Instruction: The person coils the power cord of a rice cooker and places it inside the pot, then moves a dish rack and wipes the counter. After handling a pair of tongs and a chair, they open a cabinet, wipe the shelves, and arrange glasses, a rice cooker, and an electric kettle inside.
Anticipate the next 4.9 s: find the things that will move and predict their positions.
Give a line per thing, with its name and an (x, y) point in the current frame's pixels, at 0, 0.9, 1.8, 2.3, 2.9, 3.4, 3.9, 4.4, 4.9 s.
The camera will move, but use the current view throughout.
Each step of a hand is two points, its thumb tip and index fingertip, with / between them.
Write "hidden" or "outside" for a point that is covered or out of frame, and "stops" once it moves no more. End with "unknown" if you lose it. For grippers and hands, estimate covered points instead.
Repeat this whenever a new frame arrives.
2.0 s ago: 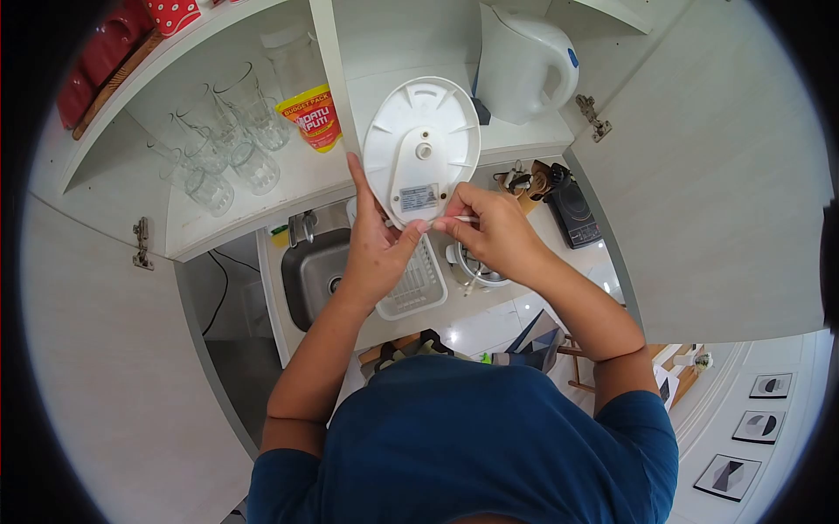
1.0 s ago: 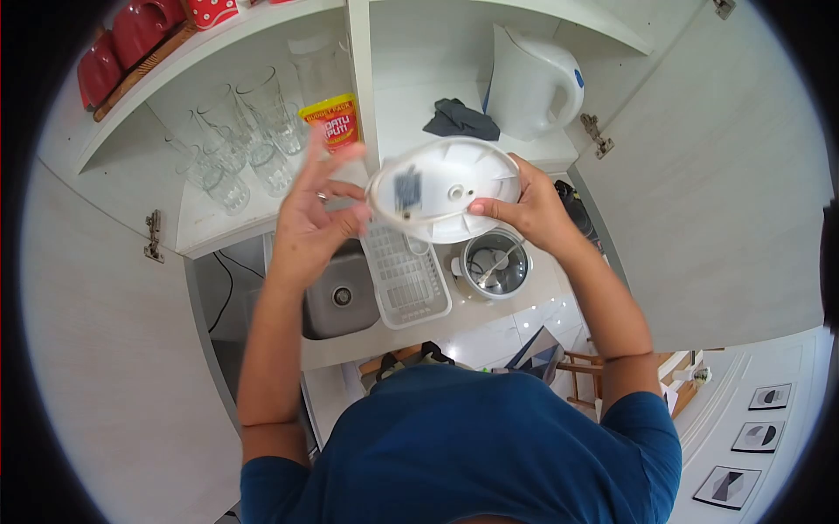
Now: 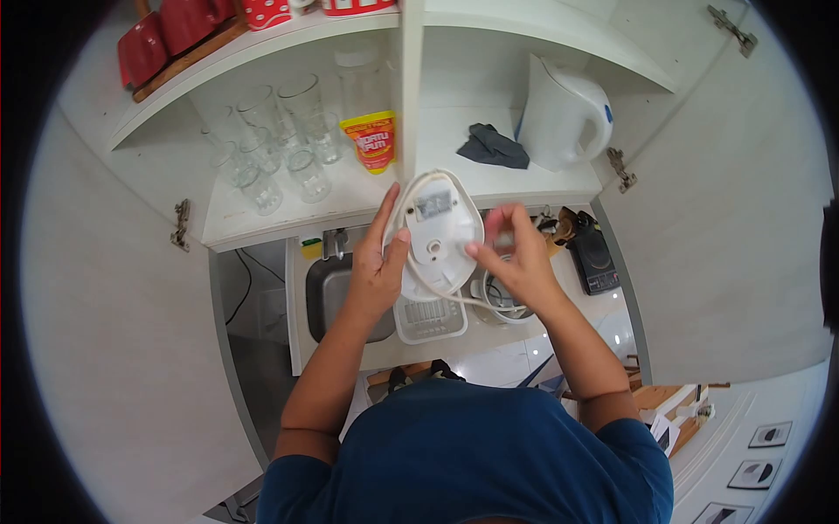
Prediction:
white oval kettle base with power cord: (433, 237) (448, 267) (434, 226) (390, 204) (426, 225) (382, 199) (385, 174) outside hidden
left hand: (408, 232)/(397, 190) (435, 234)/(431, 216) (397, 199)/(397, 182) (360, 190)/(343, 158) (405, 211)/(382, 151) (400, 219)/(384, 199) (400, 217)/(389, 188) outside unknown
right hand: (473, 240)/(481, 234) (466, 217)/(462, 217) (448, 289)/(430, 262) (454, 255)/(469, 252) (455, 227)/(453, 177) (425, 236)/(435, 208) (482, 245)/(485, 243) (767, 76)/(745, 92) unknown

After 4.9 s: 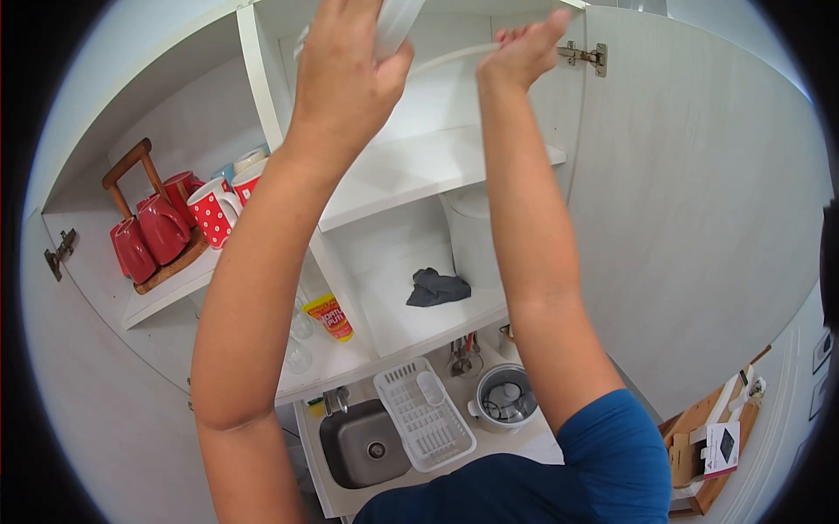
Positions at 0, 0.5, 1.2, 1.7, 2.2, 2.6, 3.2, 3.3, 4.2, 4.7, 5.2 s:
white oval kettle base with power cord: (396, 22) (352, 84) (439, 169) (430, 154) (414, 157) (426, 157) (469, 148) (474, 149) (470, 160) (476, 173) (458, 187)
white and blue electric kettle: (475, 236) (475, 236) (475, 236) (475, 236) (481, 238) (514, 247) (605, 148) (593, 107) (538, 86) (524, 90) (532, 105)
left hand: (397, 46)/outside (348, 93)/(343, 65) (436, 185)/(454, 157) (419, 110)/(421, 93) (361, 129)/(365, 122) (370, 135)/(365, 112) (412, 155)/(370, 133) (427, 165)/(382, 142) (494, 230)/(440, 181) (533, 252)/(480, 196) (521, 229)/(476, 174)
right hand: (561, 17)/(532, 35) (484, 109)/(478, 109) (438, 120)/(430, 117) (532, 179)/(538, 178) (500, 248)/(502, 243) (534, 264)/(535, 258) (670, 172)/(662, 173) (648, 121)/(644, 125) (597, 69)/(596, 81) (572, 50)/(578, 74) (598, 94)/(588, 112)

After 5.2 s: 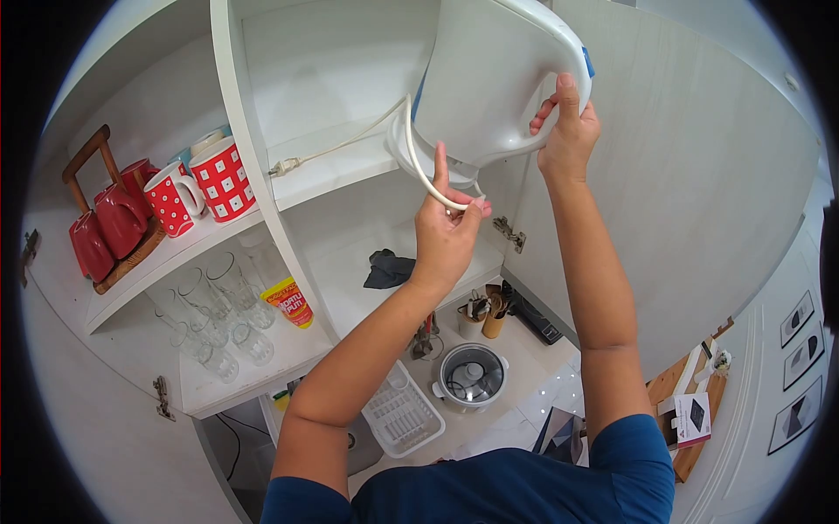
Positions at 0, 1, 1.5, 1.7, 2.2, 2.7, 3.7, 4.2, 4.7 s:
white oval kettle base with power cord: (419, 161) (437, 147) (438, 146) (429, 143) (396, 130) (397, 137) (372, 154) (396, 137) hidden
white and blue electric kettle: (496, 81) (423, 67) (431, 75) (423, 72) (390, 70) (391, 72) (366, 87) (389, 105) hidden
left hand: (483, 201)/(437, 148) (433, 151)/(397, 99) (440, 161)/(402, 101) (410, 153)/(401, 114) (301, 155)/(299, 153) (302, 120)/(298, 123) (317, 80)/(311, 89) (400, 111)/(328, 76) unknown
right hand: (562, 73)/(551, 90) (450, 3)/(462, 34) (462, 23)/(467, 47) (464, 31)/(470, 45) (438, 38)/(443, 37) (453, 45)/(446, 41) (440, 104)/(443, 104) (428, 129)/(434, 128) unknown

